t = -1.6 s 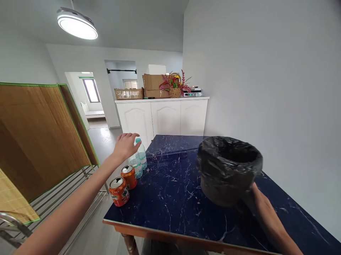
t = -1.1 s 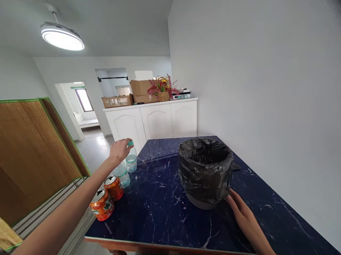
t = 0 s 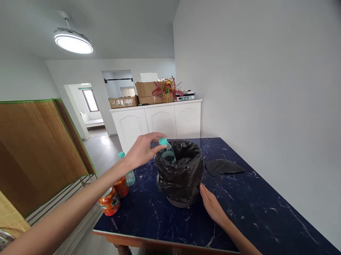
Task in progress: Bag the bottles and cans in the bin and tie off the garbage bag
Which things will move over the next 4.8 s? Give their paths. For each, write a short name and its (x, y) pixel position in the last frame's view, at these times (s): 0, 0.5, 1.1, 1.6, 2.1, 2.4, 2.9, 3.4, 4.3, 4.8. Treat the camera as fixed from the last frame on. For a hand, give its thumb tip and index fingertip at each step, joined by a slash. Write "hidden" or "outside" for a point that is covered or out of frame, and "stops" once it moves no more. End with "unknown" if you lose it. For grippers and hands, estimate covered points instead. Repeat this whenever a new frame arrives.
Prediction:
clear bottle with teal cap: (168, 152) (164, 161) hidden hidden hidden hidden hidden hidden hidden hidden
clear bottle with teal cap: (128, 173) (128, 173) (131, 145) (181, 156) hidden hidden hidden hidden hidden hidden
orange soda can: (121, 187) (121, 187) (121, 187) (121, 187) (121, 187) (126, 179) (178, 152) (181, 161) stops
orange soda can: (110, 203) (110, 203) (110, 203) (110, 203) (110, 203) (110, 203) (110, 203) (110, 203) (175, 151) (167, 153)
left hand: (168, 145)/(167, 138) (149, 139)/(151, 138) (125, 138)/(123, 131) (183, 154)/(186, 147) (125, 174)/(120, 167) (130, 174)/(126, 168) (177, 151)/(173, 139) (121, 178)/(119, 171) (177, 149)/(171, 138) (150, 154)/(153, 162)

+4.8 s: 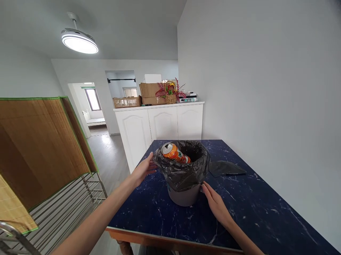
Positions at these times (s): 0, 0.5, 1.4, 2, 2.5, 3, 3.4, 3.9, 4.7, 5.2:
black garbage bag (filled liner): (182, 168) (184, 166) (178, 134) (177, 138) (154, 106) (54, 165) (106, 183) (121, 178) (120, 222) (127, 229)
left hand: (155, 152)/(158, 160) (162, 145)/(160, 146) (156, 117)/(152, 118) (155, 110)/(150, 110) (100, 65)/(88, 65) unknown
right hand: (204, 186)/(201, 179) (204, 152)/(203, 154) (211, 110)/(207, 112) (212, 106)/(207, 108) (203, 72)/(214, 68) (153, 104)/(161, 100) (163, 141)/(167, 139) (170, 141)/(169, 141) (211, 188)/(208, 190) (215, 179)/(213, 192)

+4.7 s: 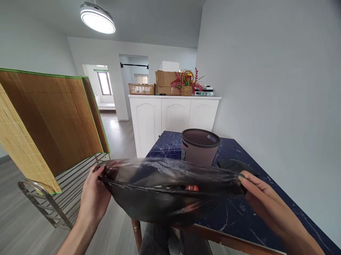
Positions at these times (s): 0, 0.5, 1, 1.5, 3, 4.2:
black garbage bag (filled liner): (168, 191) (172, 199) (170, 203) (174, 206) (183, 202) (177, 205)
left hand: (110, 164)/(112, 163) (118, 166)/(111, 181) (151, 168)/(145, 174) (161, 187)/(160, 182) (151, 163)/(139, 178) (169, 167)/(163, 176)
right hand: (238, 178)/(231, 179) (242, 170)/(239, 182) (190, 193)/(187, 184) (161, 188)/(158, 191) (225, 188)/(211, 182) (174, 171)/(175, 173)

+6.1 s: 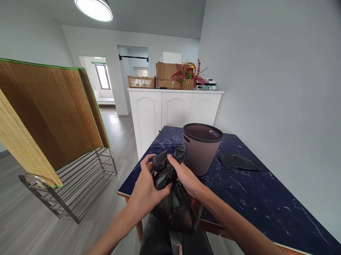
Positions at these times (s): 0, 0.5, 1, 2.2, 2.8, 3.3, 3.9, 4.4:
black garbage bag (filled liner): (175, 198) (173, 196) (179, 197) (175, 197) (175, 193) (169, 193) (276, 215) (286, 181)
left hand: (170, 181)/(156, 155) (161, 175)/(164, 178) (170, 177)/(174, 178) (173, 166)/(176, 179) (167, 157)/(169, 164) (159, 159)/(164, 166) (153, 162)/(155, 167) (169, 165)/(167, 167)
right hand: (168, 154)/(163, 162) (171, 155)/(175, 169) (163, 163)/(161, 166) (189, 172)/(184, 172) (194, 188)/(185, 192) (175, 199)/(173, 182) (284, 188)/(281, 187) (297, 173)/(299, 174)

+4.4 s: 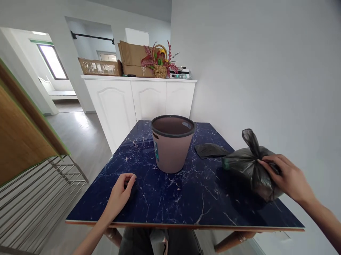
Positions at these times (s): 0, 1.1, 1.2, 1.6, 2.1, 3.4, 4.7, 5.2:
spare empty black garbage bag: (210, 150) (210, 150) (210, 150) (210, 150) (210, 150) (210, 150) (166, 197) (162, 188)
left hand: (136, 176)/(135, 177) (135, 177)/(136, 182) (135, 178)/(135, 182) (134, 179)/(135, 183) (135, 179)/(135, 181) (135, 178)/(136, 182) (143, 179)/(151, 175) (138, 174)/(146, 181)
right hand: (261, 161)/(262, 161) (197, 186)/(196, 186) (197, 186)/(196, 186) (197, 186)/(196, 186) (198, 185)/(197, 185) (192, 174)/(190, 168) (185, 184)/(176, 191) (181, 179)/(177, 185)

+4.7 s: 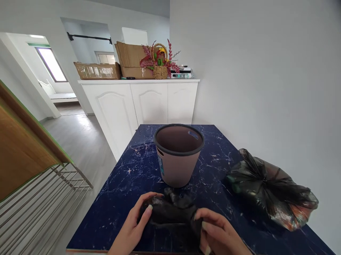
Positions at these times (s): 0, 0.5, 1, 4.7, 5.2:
spare empty black garbage bag: (175, 214) (168, 202) (136, 202) outside hidden
left hand: (150, 205)/(158, 196) (146, 201)/(154, 205) (99, 196)/(109, 194) unknown
right hand: (202, 221)/(190, 223) (194, 205)/(189, 209) (178, 219)/(172, 210) (156, 208)/(159, 207) unknown

